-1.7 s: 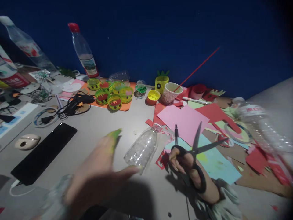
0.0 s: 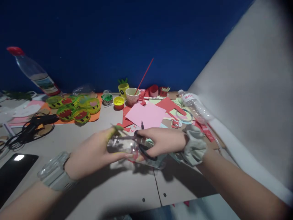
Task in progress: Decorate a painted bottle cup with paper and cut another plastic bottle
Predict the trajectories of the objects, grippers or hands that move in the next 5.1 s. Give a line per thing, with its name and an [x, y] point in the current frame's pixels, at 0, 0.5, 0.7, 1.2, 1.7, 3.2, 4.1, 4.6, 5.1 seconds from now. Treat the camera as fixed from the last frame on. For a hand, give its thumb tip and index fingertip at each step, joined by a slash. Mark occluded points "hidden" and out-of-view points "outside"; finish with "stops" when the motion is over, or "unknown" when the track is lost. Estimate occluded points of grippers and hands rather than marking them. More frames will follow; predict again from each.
clear plastic bottle without cap or label: [133, 149] [122, 153] [122, 151] [110, 123] [109, 126] hidden [114, 129] [116, 129] [115, 127]
black-handled scissors: [135, 140] [140, 138] [138, 136] [139, 122] [131, 134] [133, 135] [132, 138] [132, 140] [132, 141]
left hand: [127, 153]/[124, 133] [110, 162]/[112, 149] [113, 164]/[114, 147] [112, 126]/[117, 124] [109, 131]/[113, 127] unknown
right hand: [141, 158]/[142, 146] [141, 153]/[138, 132] [140, 148]/[134, 132] [134, 129]/[137, 124] [127, 145]/[137, 142] [129, 147]/[136, 144] [127, 152]/[138, 146] [127, 153]/[139, 149] [128, 152]/[141, 151]

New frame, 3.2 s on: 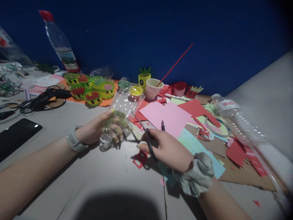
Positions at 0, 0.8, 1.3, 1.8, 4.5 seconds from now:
clear plastic bottle without cap or label: hidden [124, 118] [126, 119] [125, 117] [117, 108]
black-handled scissors: [146, 131] [144, 135] [144, 138] [143, 139] [143, 135]
right hand: [138, 144]/[147, 144] [135, 150]/[148, 147] [134, 152]/[149, 151] [136, 151]/[151, 155] [135, 148]/[146, 153]

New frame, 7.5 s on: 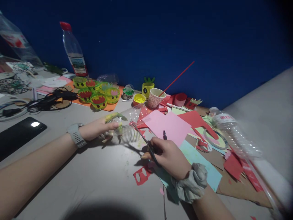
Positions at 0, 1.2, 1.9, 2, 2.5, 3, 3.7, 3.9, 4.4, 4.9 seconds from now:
clear plastic bottle without cap or label: [129, 120] [130, 120] [129, 123] [129, 123] [128, 122] [127, 120] [131, 125] [133, 129] [131, 127] [131, 126]
left hand: [121, 123]/[125, 119] [124, 125]/[129, 122] [123, 126]/[124, 127] [123, 127]/[124, 127] [123, 125]/[125, 125] [124, 123]/[126, 125] [128, 130]/[126, 133] [131, 135]/[130, 133] [130, 135]/[126, 136] [130, 133]/[127, 134]
right hand: [145, 152]/[157, 153] [142, 156]/[157, 155] [138, 160]/[151, 157] [138, 160]/[150, 157] [139, 155]/[155, 158] [140, 151]/[156, 155] [139, 161]/[149, 159] [140, 160]/[147, 159] [140, 155]/[149, 159] [140, 152]/[150, 157]

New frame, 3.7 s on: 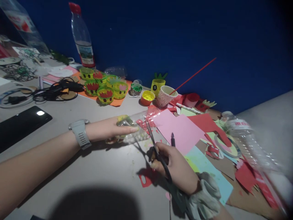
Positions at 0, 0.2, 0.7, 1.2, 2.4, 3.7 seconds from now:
left hand: [137, 129]/[133, 131] [140, 135]/[138, 132] [139, 134]/[133, 135] [140, 133]/[134, 133] [135, 134]/[133, 126] [137, 132]/[135, 124]
right hand: [147, 162]/[156, 161] [149, 163]/[154, 161] [149, 158]/[157, 161] [148, 154]/[157, 159] [148, 152]/[162, 159] [149, 153]/[161, 159]

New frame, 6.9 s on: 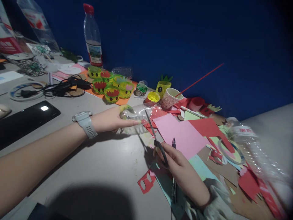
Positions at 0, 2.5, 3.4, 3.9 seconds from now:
clear plastic bottle without cap or label: [142, 114] [144, 121] [142, 112] [141, 107]
black-handled scissors: [154, 136] [157, 143] [157, 128] [157, 119]
left hand: [136, 123]/[132, 117] [141, 132]/[142, 117] unknown

